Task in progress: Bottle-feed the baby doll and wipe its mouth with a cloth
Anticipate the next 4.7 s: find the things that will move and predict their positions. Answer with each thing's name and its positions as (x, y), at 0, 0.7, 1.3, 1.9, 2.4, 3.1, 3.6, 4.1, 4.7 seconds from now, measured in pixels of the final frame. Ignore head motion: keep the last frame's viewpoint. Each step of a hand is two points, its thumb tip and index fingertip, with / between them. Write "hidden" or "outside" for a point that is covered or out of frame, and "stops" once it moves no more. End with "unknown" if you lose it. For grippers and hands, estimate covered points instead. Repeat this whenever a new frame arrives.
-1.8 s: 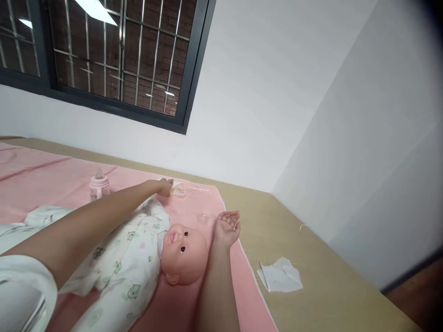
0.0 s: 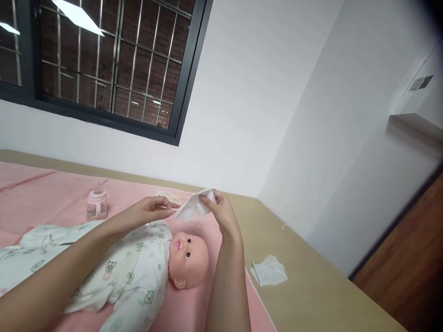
white folded cloth: (195, 206) (163, 218) (157, 245) (159, 256) (160, 253) (167, 239) stops
left hand: (175, 212)/(175, 214) (161, 210)/(166, 211) (167, 235)/(162, 238) (171, 246)/(161, 245) (168, 241)/(159, 239) (164, 237)/(176, 241) (162, 238)/(178, 239) (162, 238)/(180, 241) (163, 237)/(177, 244)
right hand: (199, 195)/(201, 199) (169, 198)/(177, 205) (204, 209)/(206, 212) (209, 222)/(210, 222) stops

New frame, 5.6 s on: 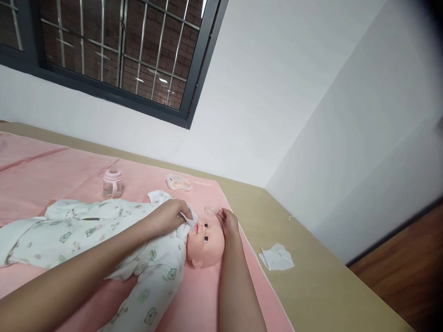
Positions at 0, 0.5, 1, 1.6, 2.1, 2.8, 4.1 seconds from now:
white folded cloth: (188, 221) (190, 217) (192, 220) (188, 212) (176, 212) (183, 191) (180, 178)
left hand: (181, 219)/(191, 223) (183, 217)/(193, 223) (187, 222)/(200, 226) (179, 218)/(191, 222) (169, 193)/(179, 200) (116, 144)/(125, 146) (94, 128)/(103, 132)
right hand: (223, 209)/(223, 209) (222, 209)/(223, 209) (222, 209)/(223, 209) (223, 203)/(223, 204) (185, 202)/(184, 184) (193, 184)/(194, 176) (184, 177)/(186, 168)

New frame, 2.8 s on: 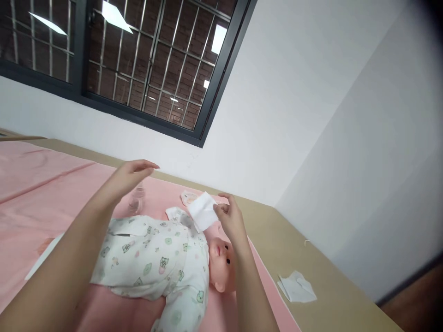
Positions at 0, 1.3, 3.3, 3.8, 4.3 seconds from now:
white folded cloth: (203, 211) (195, 195) stops
left hand: (156, 170)/(160, 170) (138, 157)/(142, 158) (147, 194)/(138, 169) (160, 186)/(153, 167) (150, 201)/(147, 194)
right hand: (216, 206)/(215, 197) (199, 196)/(201, 186) (221, 233)/(226, 221) stops

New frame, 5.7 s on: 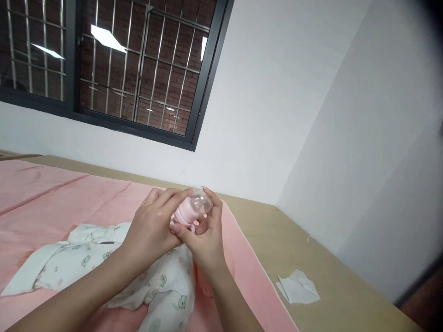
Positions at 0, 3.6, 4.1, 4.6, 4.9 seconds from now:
pink baby bottle with handles: (184, 215) (232, 229) stops
clear bottle cap: (201, 201) (238, 215) stops
right hand: (171, 229)/(201, 190) (245, 225)/(249, 226) (245, 225)/(244, 221) (238, 224)/(240, 220) (232, 223)/(245, 216)

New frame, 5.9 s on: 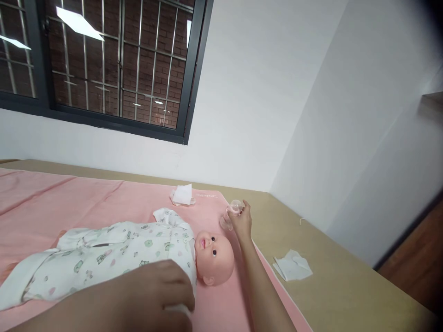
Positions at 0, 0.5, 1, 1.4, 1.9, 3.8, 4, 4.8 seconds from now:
pink baby bottle with handles: (230, 218) (191, 202) (156, 229) (152, 234) (146, 209) (125, 204) stops
clear bottle cap: (236, 207) (213, 194) (180, 218) (178, 224) (210, 195) (222, 225) stops
right hand: (230, 209)/(242, 200) (199, 202)/(212, 188) (152, 245)/(173, 204) (159, 243)/(172, 209) (199, 200)/(213, 184) (223, 218)/(229, 212) (224, 218)/(229, 212) (234, 215)/(229, 216)

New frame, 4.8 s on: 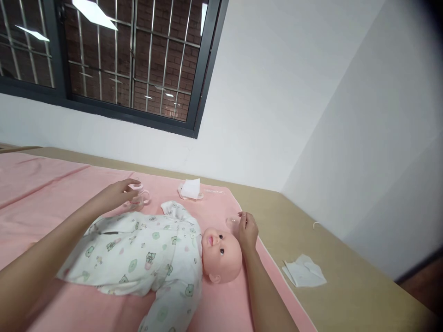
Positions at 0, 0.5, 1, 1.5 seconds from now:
left hand: (140, 191)/(140, 185) (165, 203)/(167, 198) (185, 203)/(189, 200) (183, 198)/(186, 195)
right hand: (244, 213)/(238, 214) (239, 213)/(233, 217) (237, 214)/(231, 220) (242, 214)/(235, 219)

